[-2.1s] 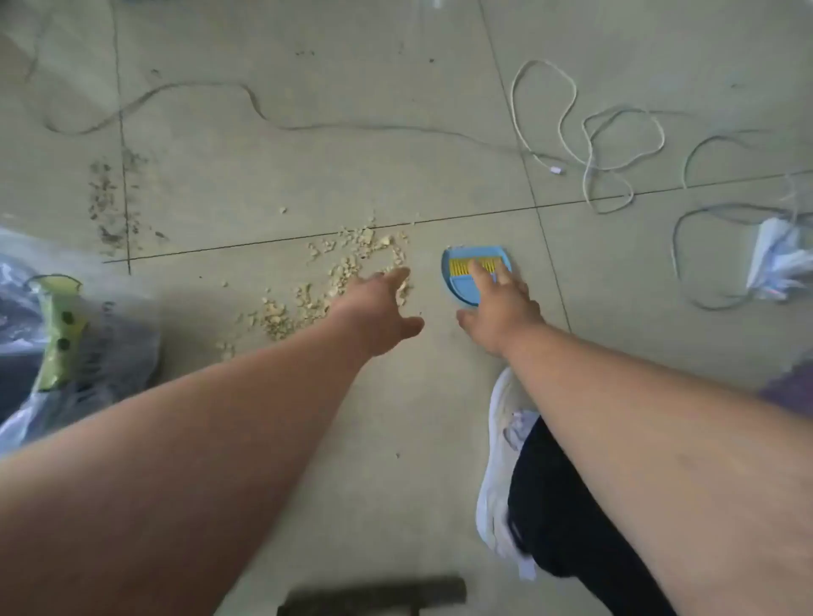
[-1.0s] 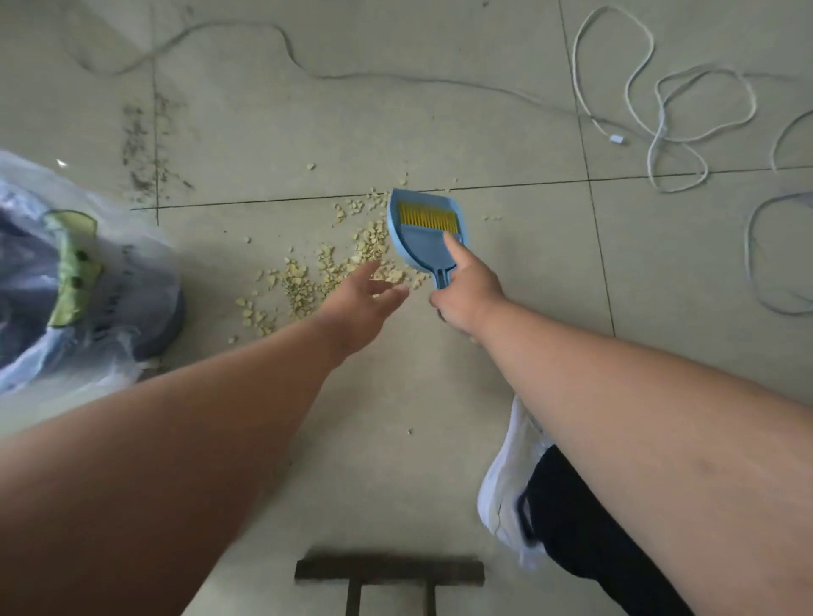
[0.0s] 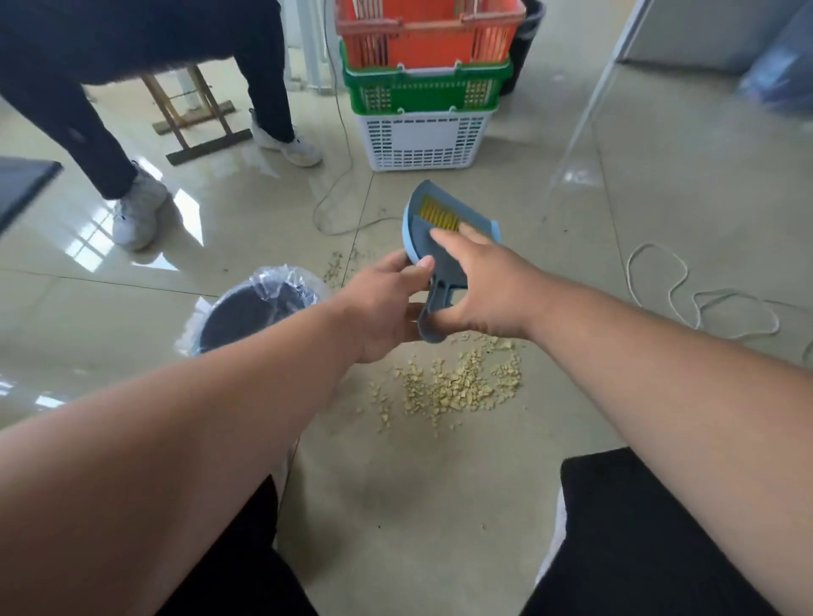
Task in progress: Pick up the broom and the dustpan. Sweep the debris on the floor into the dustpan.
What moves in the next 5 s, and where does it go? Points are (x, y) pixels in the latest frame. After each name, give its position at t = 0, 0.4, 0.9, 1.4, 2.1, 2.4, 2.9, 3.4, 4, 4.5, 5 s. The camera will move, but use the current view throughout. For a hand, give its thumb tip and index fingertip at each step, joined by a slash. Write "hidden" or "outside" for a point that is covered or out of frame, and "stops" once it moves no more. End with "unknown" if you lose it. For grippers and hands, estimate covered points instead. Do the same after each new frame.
small blue dustpan: (441, 241) (427, 234) (433, 260) (421, 306) (324, 393) (303, 386) (306, 408) (343, 404) (358, 424) (339, 411) (330, 392)
blue hand broom with yellow bristles: (446, 229) (428, 227) (437, 250) (481, 290) (422, 378) (393, 400) (358, 404) (409, 388) (408, 420) (386, 406) (389, 377)
left hand: (430, 263)/(446, 257) (426, 256)/(439, 259) (429, 262)/(442, 265) (387, 331)/(398, 323) (283, 394)/(289, 397) (271, 376)/(276, 384) (276, 408)/(279, 415) (311, 408)/(314, 416) (329, 429)/(326, 439) (315, 420)/(304, 433) (304, 405)/(301, 413)
right hand: (420, 329)/(438, 224) (416, 311)/(422, 258) (457, 274)/(437, 265) (505, 280)/(503, 278) (430, 366)/(430, 364) (403, 389)/(402, 387) (365, 392)/(365, 390) (419, 376)/(420, 374) (415, 408)/(412, 404) (398, 394)/(397, 389) (403, 366)/(401, 365)

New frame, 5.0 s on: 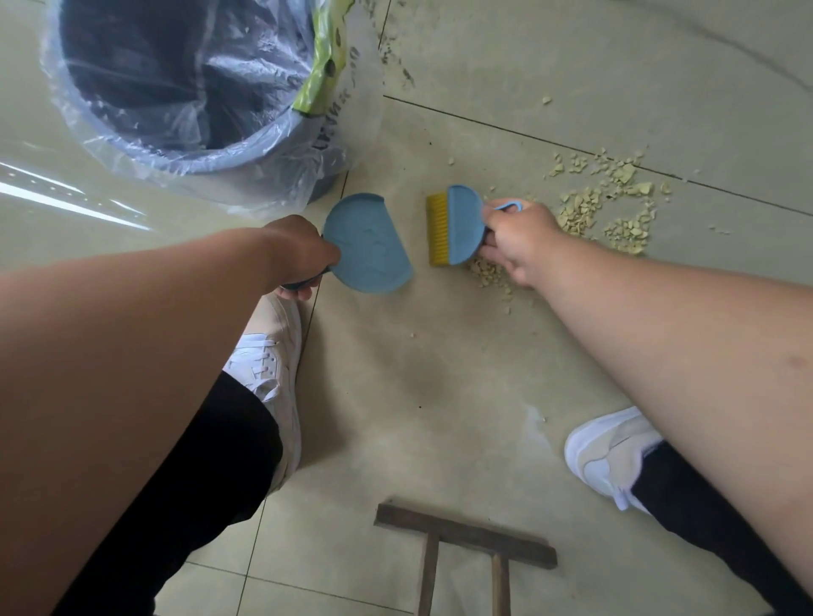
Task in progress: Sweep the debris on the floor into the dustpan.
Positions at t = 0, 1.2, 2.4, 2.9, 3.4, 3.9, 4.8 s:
small blue dustpan: (366, 245) (414, 233) (442, 129) (448, 207) (474, 148) (507, 134) (514, 152)
blue hand broom with yellow bristles: (456, 226) (495, 200) (508, 105) (524, 186) (536, 123) (559, 104) (585, 139)
left hand: (326, 261)/(322, 273) (376, 254)/(374, 268) (411, 158)/(413, 171) (416, 228)/(416, 234) (438, 176)/(442, 185) (475, 162)/(474, 170) (475, 182)/(479, 191)
right hand: (481, 211)/(479, 210) (530, 214)/(519, 213) (530, 124)/(507, 128) (542, 213)/(520, 219) (544, 153)/(517, 159) (563, 138)/(543, 141) (581, 174)/(566, 173)

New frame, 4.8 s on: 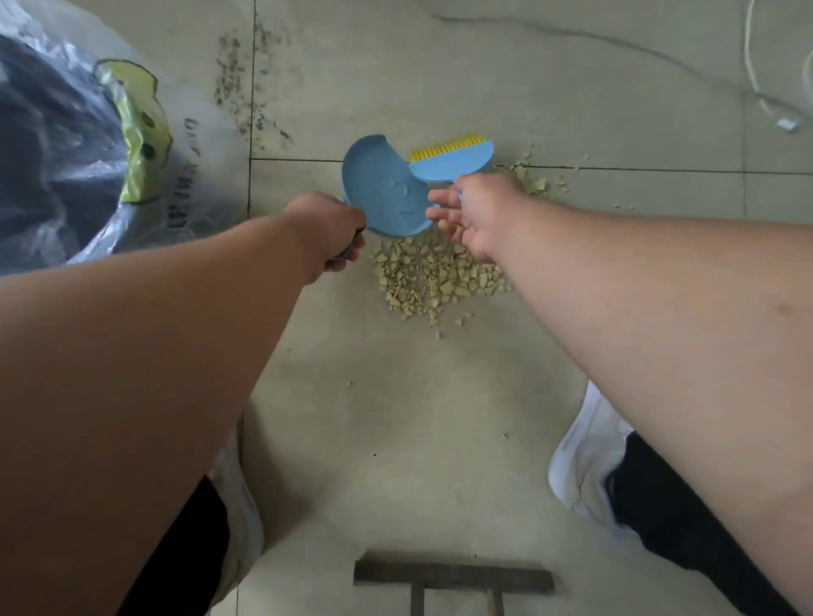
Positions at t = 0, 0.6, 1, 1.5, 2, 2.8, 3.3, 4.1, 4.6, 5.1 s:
small blue dustpan: (384, 188) (405, 161) (384, 222) (424, 153) (439, 154) (351, 185) (317, 217) (319, 268) (353, 269) (318, 270)
blue hand broom with yellow bristles: (451, 159) (480, 136) (467, 228) (580, 105) (553, 126) (541, 133) (595, 177) (605, 214) (475, 221) (529, 172)
left hand: (354, 225)/(362, 232) (375, 184)/(362, 130) (351, 246)/(338, 188) (390, 177)/(379, 119) (407, 174)/(396, 124) (323, 212)/(305, 169) (284, 242)/(280, 198) (276, 279)/(287, 228) (315, 281)/(319, 230) (277, 283)/(287, 236)
right hand: (461, 191)/(443, 195) (491, 175)/(476, 170) (473, 265)/(456, 258) (609, 91)/(602, 114) (545, 155)/(546, 155) (581, 137)/(572, 139) (600, 191)/(597, 200) (625, 211)/(620, 230) (475, 247)/(476, 240) (541, 183)/(536, 190)

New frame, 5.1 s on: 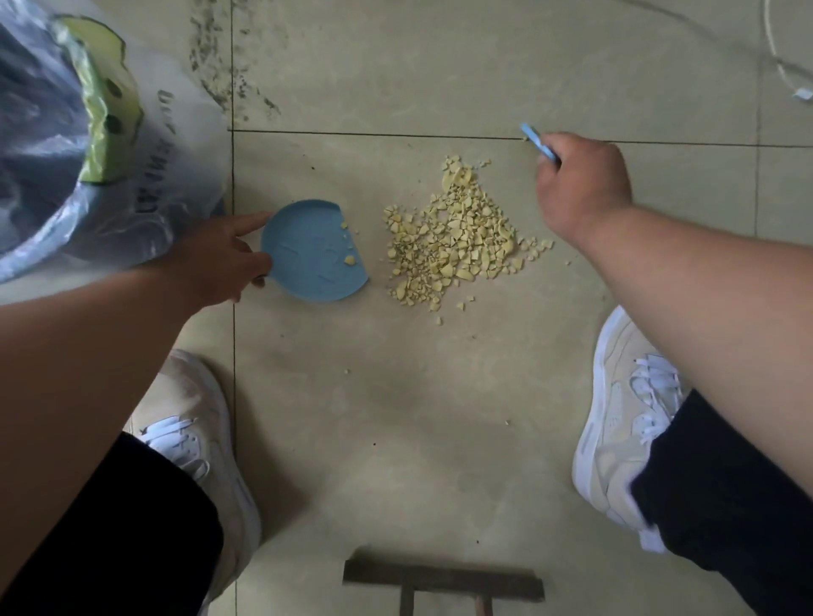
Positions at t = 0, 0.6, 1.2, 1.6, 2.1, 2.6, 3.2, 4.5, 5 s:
small blue dustpan: (311, 251) (360, 230) (337, 219) (304, 207) (289, 238) (305, 258) (300, 287) (375, 295) (372, 287)
blue hand broom with yellow bristles: (537, 142) (429, 177) (440, 200) (399, 164) (381, 192) (383, 259) (400, 307) (544, 161) (527, 247)
left hand: (267, 265)/(277, 214) (319, 223)/(332, 174) (287, 210)/(306, 166) (257, 213)/(260, 164) (237, 258)/(247, 223) (266, 263)/(264, 228) (259, 282)/(273, 249) (330, 297)/(332, 291) (325, 291)/(337, 291)
right hand: (551, 155)/(544, 163) (461, 180)/(450, 174) (487, 176)/(480, 182) (426, 179)/(412, 162) (421, 196)/(401, 187) (422, 233)/(410, 234) (430, 264)/(418, 271) (594, 128)/(573, 135) (524, 251)/(530, 242)

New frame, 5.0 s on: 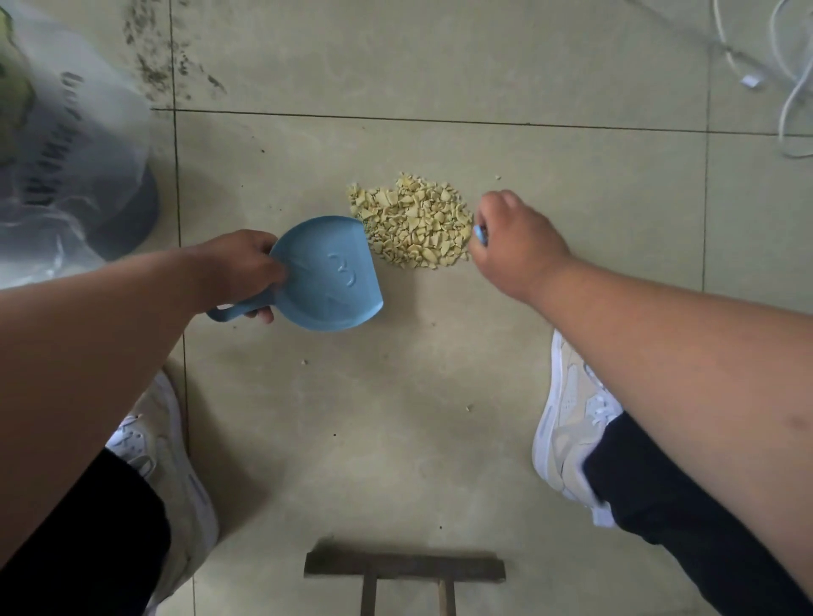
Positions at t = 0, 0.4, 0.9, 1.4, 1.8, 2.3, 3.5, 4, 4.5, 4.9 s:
small blue dustpan: (325, 274) (310, 272) (308, 252) (285, 249) (278, 259) (282, 261) (285, 269) (277, 266) (281, 237) (288, 253)
blue hand broom with yellow bristles: (481, 232) (582, 203) (490, 233) (551, 164) (492, 192) (563, 119) (501, 161) (502, 135) (424, 165) (372, 175)
left hand: (274, 280)/(288, 280) (279, 249)/(261, 296) (273, 213)/(262, 249) (243, 213)/(239, 259) (235, 214)/(239, 264) (240, 218)/(243, 267) (249, 229)/(246, 275) (245, 267)/(238, 283) (239, 272)/(238, 236) (246, 275)/(242, 204)
right hand: (479, 236)/(485, 227) (600, 173)/(600, 158) (482, 242)/(492, 216) (547, 175)/(555, 149) (509, 163)/(501, 151) (603, 122)/(614, 111) (541, 196)/(532, 186) (536, 151)/(549, 149) (451, 180)/(461, 184) (412, 183)/(417, 179)

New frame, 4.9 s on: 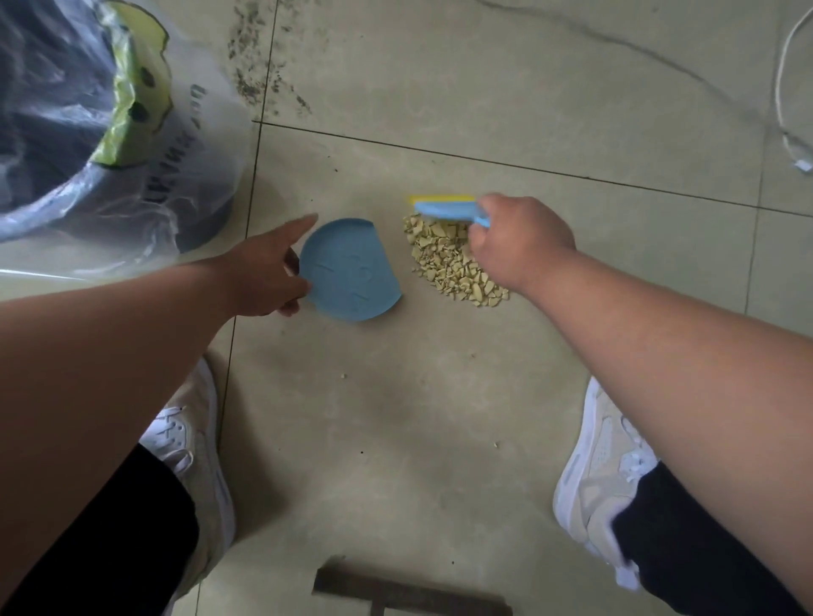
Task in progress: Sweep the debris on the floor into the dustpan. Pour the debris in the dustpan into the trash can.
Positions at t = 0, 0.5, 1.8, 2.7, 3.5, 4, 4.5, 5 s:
small blue dustpan: (348, 269) (356, 255) (391, 268) (408, 225) (514, 9) outside outside outside
blue hand broom with yellow bristles: (443, 208) (511, 186) (465, 236) (463, 184) outside hidden hidden outside
pile of pale yellow debris: (451, 258) (451, 258) (435, 269) (428, 224) (516, 56) outside outside outside
left hand: (307, 285)/(313, 218) (316, 267)/(323, 215) (351, 272)/(365, 227) (360, 230)/(373, 177) (393, 18)/outside outside outside outside
right hand: (482, 221)/(484, 217) (537, 201)/(540, 199) (470, 268)/(471, 235) (492, 167)/(485, 167) outside unknown

